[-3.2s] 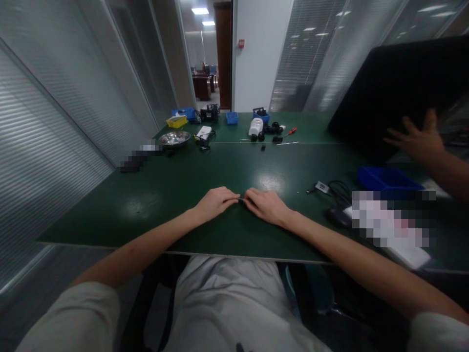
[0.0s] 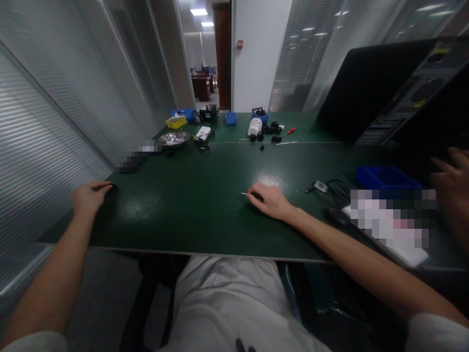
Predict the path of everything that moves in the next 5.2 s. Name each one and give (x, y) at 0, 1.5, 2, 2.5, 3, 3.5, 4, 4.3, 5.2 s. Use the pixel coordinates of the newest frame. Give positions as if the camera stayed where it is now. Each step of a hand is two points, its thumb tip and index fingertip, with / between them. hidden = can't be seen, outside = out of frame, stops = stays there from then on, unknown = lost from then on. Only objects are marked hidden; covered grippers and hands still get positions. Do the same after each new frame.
small black plastic part: (113, 186) (112, 185) (112, 186) (112, 186) (219, 193) (239, 201) stops
left hand: (112, 186)/(113, 188) (113, 186)/(109, 186) (111, 185)/(106, 187) (114, 185)/(108, 189) (217, 195)/(216, 195) (238, 204)/(236, 201) (238, 202)/(239, 200) stops

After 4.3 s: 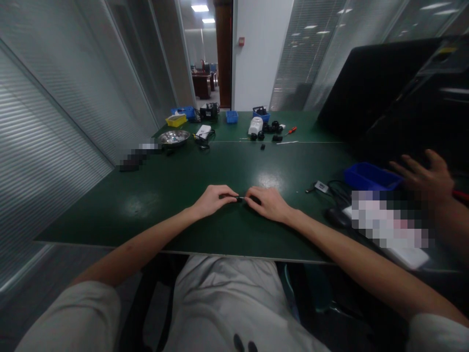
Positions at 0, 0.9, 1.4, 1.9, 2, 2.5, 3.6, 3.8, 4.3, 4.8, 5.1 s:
small black plastic part: (240, 199) (240, 200) (241, 200) (241, 199) (241, 200) (241, 200) (239, 204) (235, 200) (133, 180) (107, 187) (104, 187)
left hand: (236, 200)/(240, 198) (238, 201)/(240, 199) (239, 202)/(241, 201) (239, 201)/(240, 199) (239, 202)/(241, 200) (239, 201)/(243, 200) (237, 205)/(241, 201) (235, 202)/(239, 200) (135, 182)/(135, 179) (107, 187)/(104, 186) (106, 187)/(101, 186)

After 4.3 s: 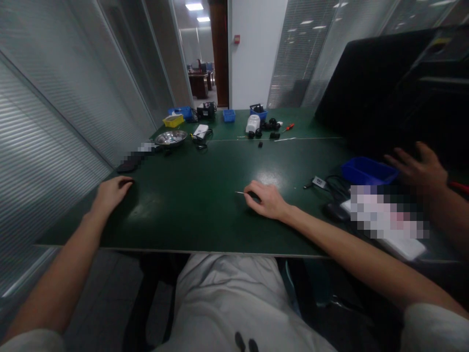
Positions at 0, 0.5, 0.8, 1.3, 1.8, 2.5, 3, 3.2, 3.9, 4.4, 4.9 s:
small black plastic part: (131, 181) (106, 188) (103, 189) (102, 188) (104, 189) (112, 187) (229, 197) (234, 199) stops
left hand: (134, 183)/(133, 180) (106, 189)/(103, 187) (104, 189)/(99, 188) (102, 188)/(100, 188) (106, 188)/(105, 189) (113, 186)/(108, 188) (228, 200)/(228, 199) (234, 201)/(233, 200) stops

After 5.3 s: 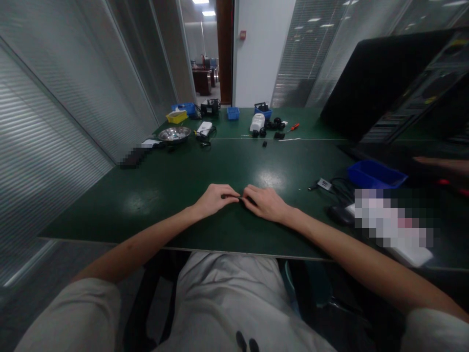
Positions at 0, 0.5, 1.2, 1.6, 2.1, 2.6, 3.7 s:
small black plastic part: (241, 199) (239, 197) (236, 200) (236, 199) (194, 182) (106, 185) (106, 184)
left hand: (239, 201)/(241, 199) (236, 197)/(239, 198) (228, 190)/(236, 191) (235, 200)/(237, 198) (193, 186)/(196, 181) (106, 186)/(103, 185) (104, 185)/(103, 184)

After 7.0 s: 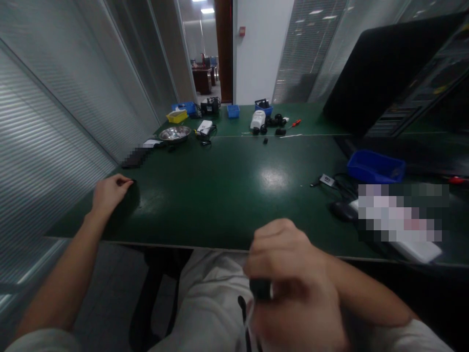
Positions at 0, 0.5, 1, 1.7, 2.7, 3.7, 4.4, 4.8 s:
small black plastic part: (134, 182) (238, 198) (239, 198) (243, 200) (241, 196) (235, 194) (129, 175) (118, 178)
small black-handled screwdriver: hidden (252, 197) (253, 198) (251, 198) (248, 198) (256, 189) stops
left hand: (133, 183)/(130, 182) (236, 200)/(233, 199) (240, 202)/(241, 195) (240, 200)/(242, 198) (240, 198)/(241, 196) (236, 197)/(237, 194) (132, 179)/(131, 174) (116, 179)/(113, 178)
right hand: (224, 304)/(233, 288) (249, 199)/(250, 198) (251, 199)/(252, 198) (249, 199)/(250, 199) (245, 201)/(246, 201) (252, 189)/(254, 192) stops

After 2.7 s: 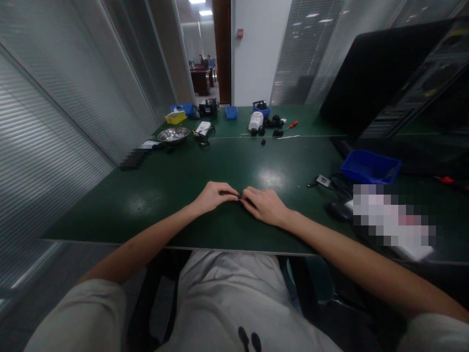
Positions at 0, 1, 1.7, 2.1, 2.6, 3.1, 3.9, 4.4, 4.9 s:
small black plastic part: (240, 198) (233, 196) (127, 177) (116, 180) (114, 182) (114, 183) (112, 182) (112, 183) hidden
small black-handled screwdriver: (246, 199) (254, 190) stops
left hand: (238, 199)/(239, 197) (234, 199)/(236, 196) (131, 180)/(129, 176) (115, 181)/(111, 180) stops
right hand: (243, 202)/(244, 202) (250, 190)/(252, 193) (250, 192)/(251, 194) stops

